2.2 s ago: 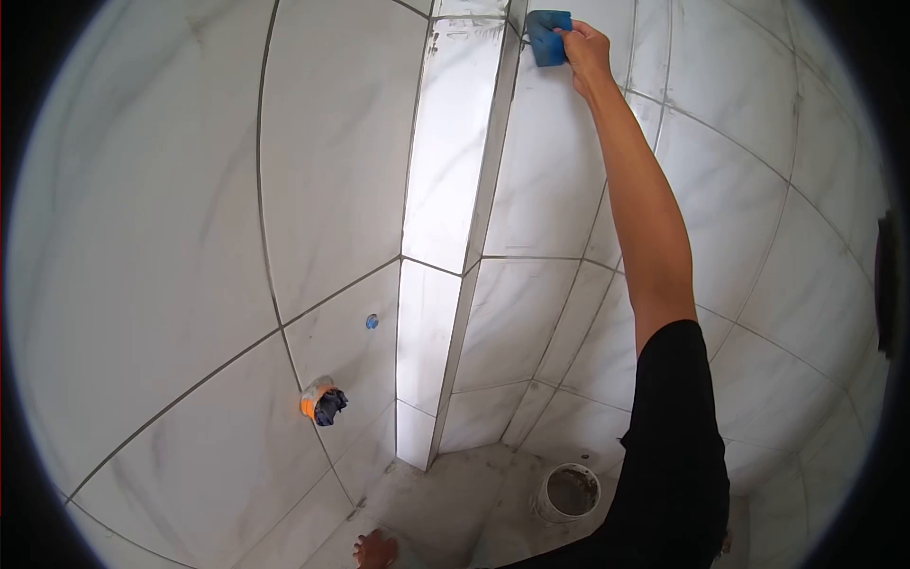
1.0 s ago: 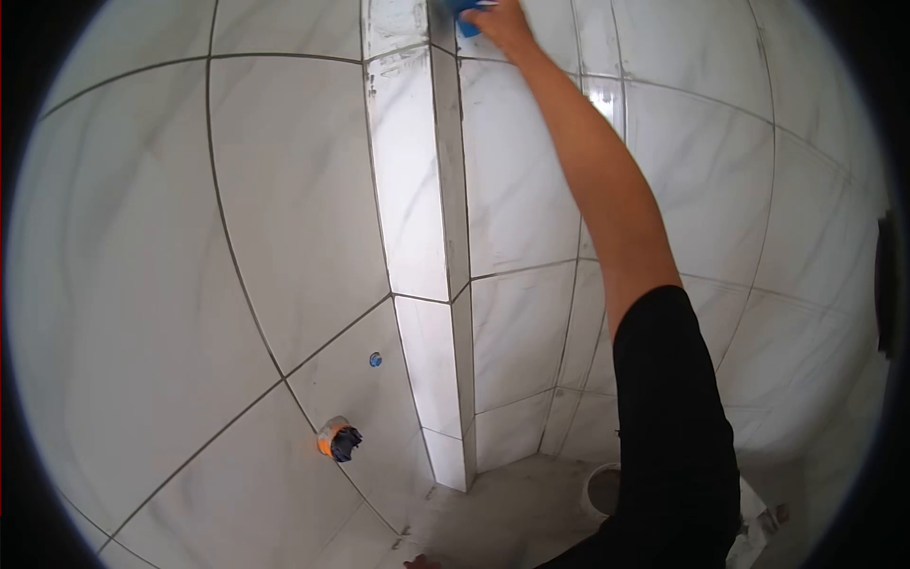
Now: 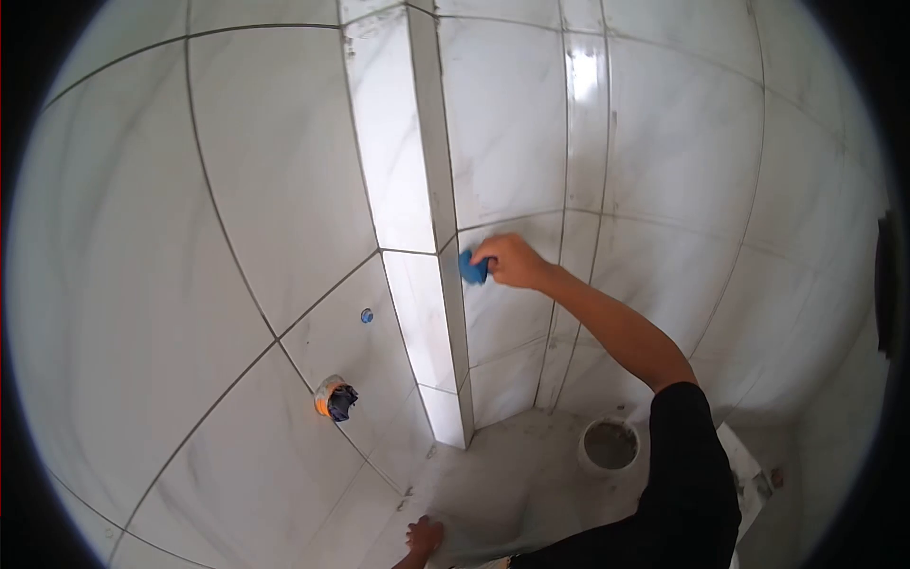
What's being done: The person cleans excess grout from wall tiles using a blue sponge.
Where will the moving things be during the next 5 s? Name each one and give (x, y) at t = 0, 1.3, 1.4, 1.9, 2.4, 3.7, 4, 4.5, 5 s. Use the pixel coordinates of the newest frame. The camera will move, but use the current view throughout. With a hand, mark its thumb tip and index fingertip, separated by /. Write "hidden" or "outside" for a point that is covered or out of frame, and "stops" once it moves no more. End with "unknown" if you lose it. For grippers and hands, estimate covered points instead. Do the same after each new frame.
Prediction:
blue sponge: (473, 266) (408, 112) (402, 99) (405, 85) hidden (493, 134) (438, 71) (443, 71) (378, 59)
left hand: (440, 526)/(425, 518) (433, 524)/(415, 520) (436, 524)/(414, 520) (429, 568)/(451, 564) outside/(446, 567) (463, 534)/(461, 516) (453, 540)/(417, 529) (453, 532)/(412, 522) (447, 525)/(408, 521)
right hand: (483, 240)/(469, 236) (406, 17)/(399, 2) (410, 112)/(421, 107) (419, 102)/(417, 91) (416, 184)/(417, 181) (485, 120)/(493, 90) (431, 66)/(445, 48) (442, 89)/(453, 61) (396, 71)/(381, 46)

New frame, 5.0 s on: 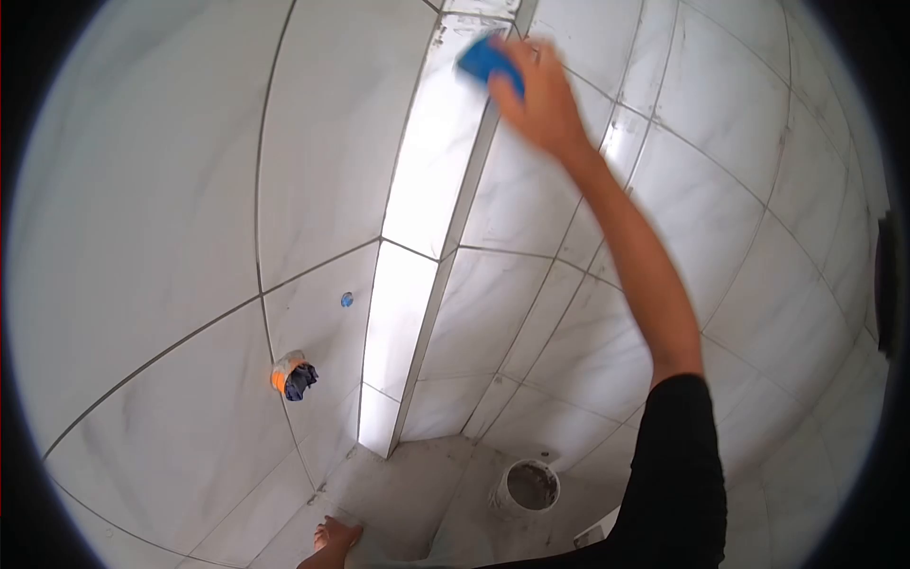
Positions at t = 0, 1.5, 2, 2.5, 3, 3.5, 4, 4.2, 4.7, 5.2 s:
blue sponge: (489, 63) (438, 34) (447, 20) (425, 47) outside (428, 28) (434, 23) (434, 8) outside (376, 238)
right hand: (500, 81)/(497, 52) (457, 22)/(439, 24) (462, 13)/(444, 15) (442, 53)/(431, 52) outside (443, 27)/(437, 24) (445, 21)/(442, 14) (446, 14)/(440, 7) outside (390, 231)/(385, 232)

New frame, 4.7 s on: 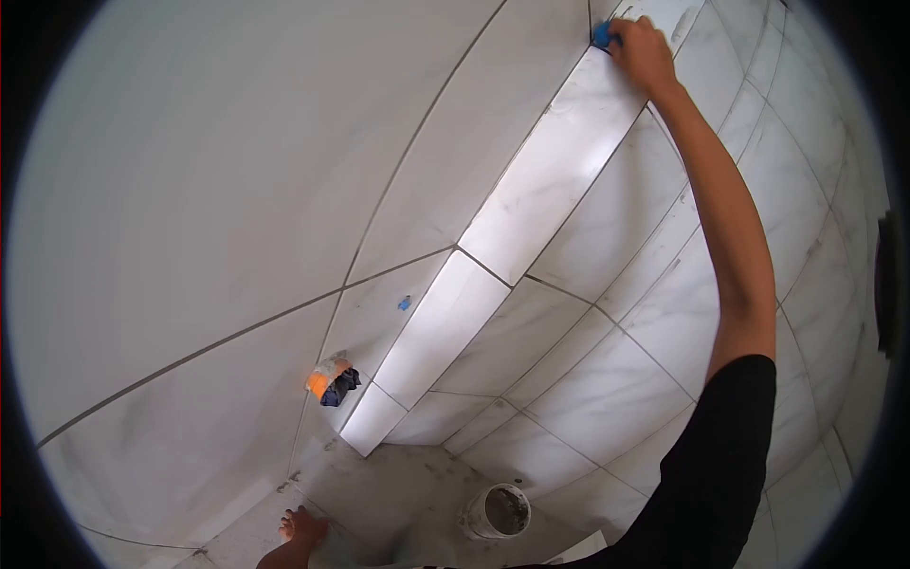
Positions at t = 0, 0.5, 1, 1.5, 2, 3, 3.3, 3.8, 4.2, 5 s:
blue sponge: (603, 34) (460, 247) (485, 201) (632, 60) (664, 53) (610, 53) (597, 49) (607, 55) (607, 37) (640, 77)
right hand: (616, 39)/(612, 27) (477, 245)/(472, 245) (493, 215)/(489, 215) (652, 73)/(637, 58) (670, 75)/(659, 60) (633, 64)/(626, 61) (620, 55)/(615, 52) (634, 58)/(629, 55) (635, 47)/(627, 42) (657, 94)/(645, 77)

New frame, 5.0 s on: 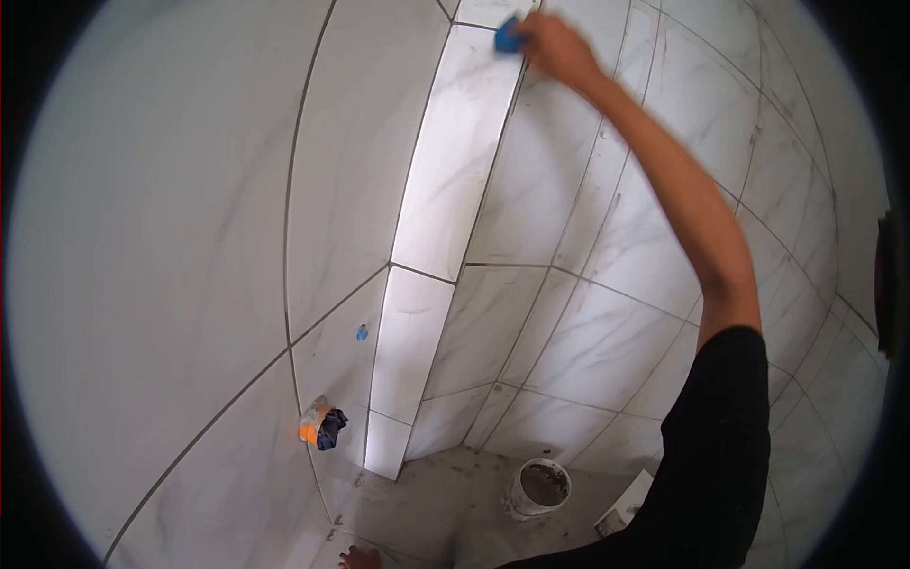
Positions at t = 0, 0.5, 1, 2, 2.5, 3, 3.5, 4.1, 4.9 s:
blue sponge: (509, 37) (493, 38) (534, 288) (535, 490) (527, 475) (514, 453) (494, 415) (329, 348) (580, 54)
left hand: (375, 552)/(351, 549) (380, 552)/(353, 546) (379, 551)/(358, 549) outside outside (422, 565)/(403, 557) outside outside (438, 513)/(406, 505)
right hand: (531, 47)/(514, 35) (524, 52)/(508, 43) (465, 50)/(466, 37) (531, 483)/(538, 476) (532, 488)/(533, 482) (542, 481)/(542, 476) (495, 418)/(490, 393) (336, 369)/(333, 355) (589, 57)/(596, 43)

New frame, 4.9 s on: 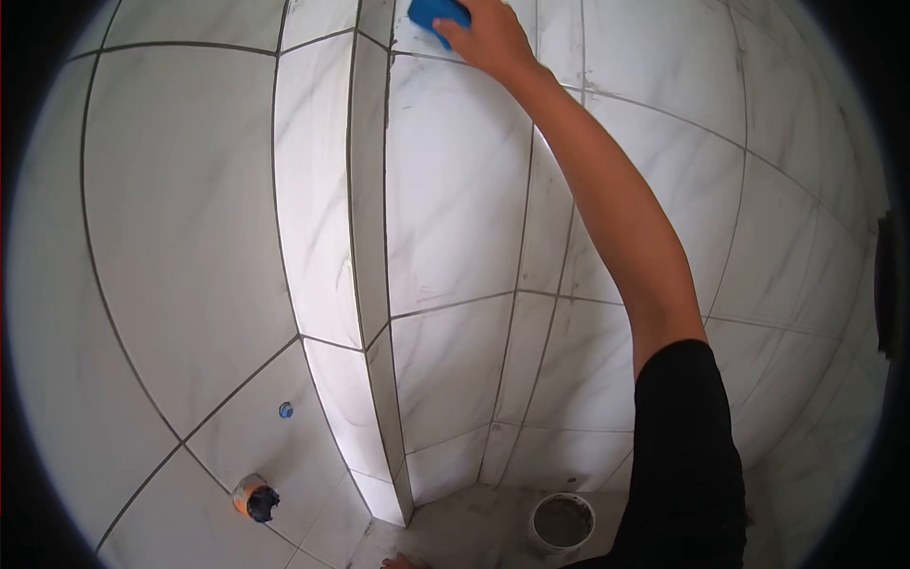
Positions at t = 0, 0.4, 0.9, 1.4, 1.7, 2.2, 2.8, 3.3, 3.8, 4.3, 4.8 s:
blue sponge: (437, 17) (403, 54) (409, 21) (414, 25) (398, 121) (401, 76) (404, 46) (380, 37) (430, 26) (467, 21) (443, 21)
left hand: (432, 566)/(402, 557) (423, 563)/(396, 556) (424, 563)/(394, 555) (422, 563)/(394, 555) (422, 564)/(393, 555) (421, 564)/(394, 556) (419, 562)/(391, 555) outside/(397, 557) outside (437, 565)/(406, 554) unknown
right hand: (447, 14)/outside (407, 76)/(402, 53) (415, 20)/(417, 7) (420, 14)/outside (417, 120)/(406, 110) (404, 89)/(398, 75) (408, 61)/(398, 47) (351, 36)/(334, 26) (428, 87)/(457, 63) (466, 29)/(474, 5) unknown

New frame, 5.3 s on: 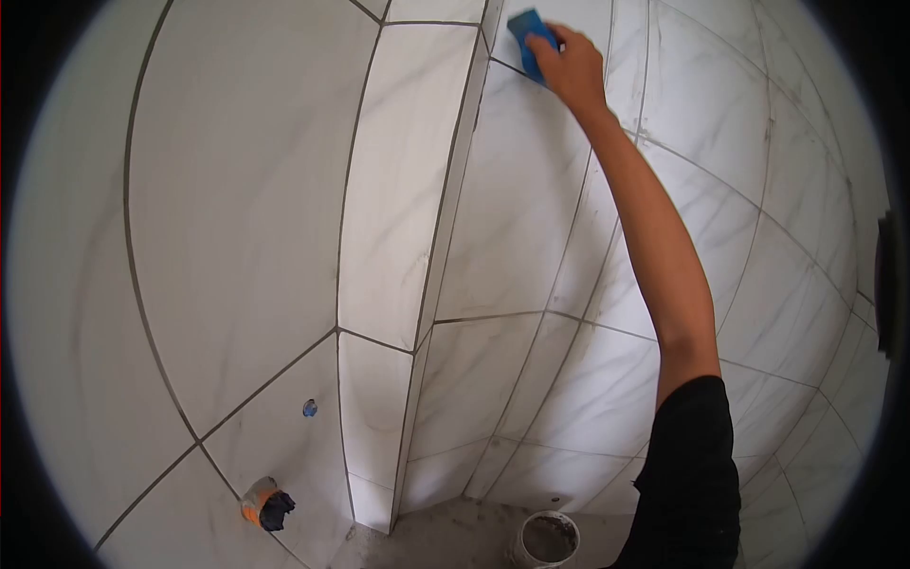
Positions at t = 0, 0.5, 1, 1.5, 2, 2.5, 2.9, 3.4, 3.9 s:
blue sponge: (533, 40) (498, 85) (512, 48) (501, 82) (498, 84) (503, 148) (485, 143) (467, 328) (520, 55)
left hand: outside/(381, 568) outside unknown
right hand: (533, 38)/(537, 27) (501, 103)/(492, 85) (519, 68)/(511, 48) (512, 98)/(494, 82) (511, 106)/(494, 89) (518, 158)/(505, 141) (496, 162)/(485, 138) (484, 337)/(471, 324) (535, 71)/(522, 55)

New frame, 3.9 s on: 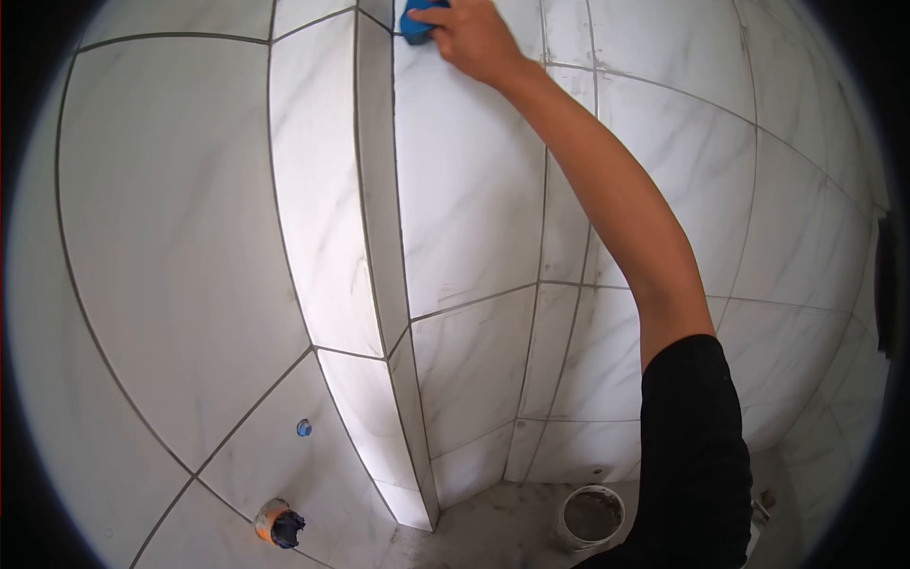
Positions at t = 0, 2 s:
right hand: (440, 31)/(421, 19) (465, 9)/(454, 9)

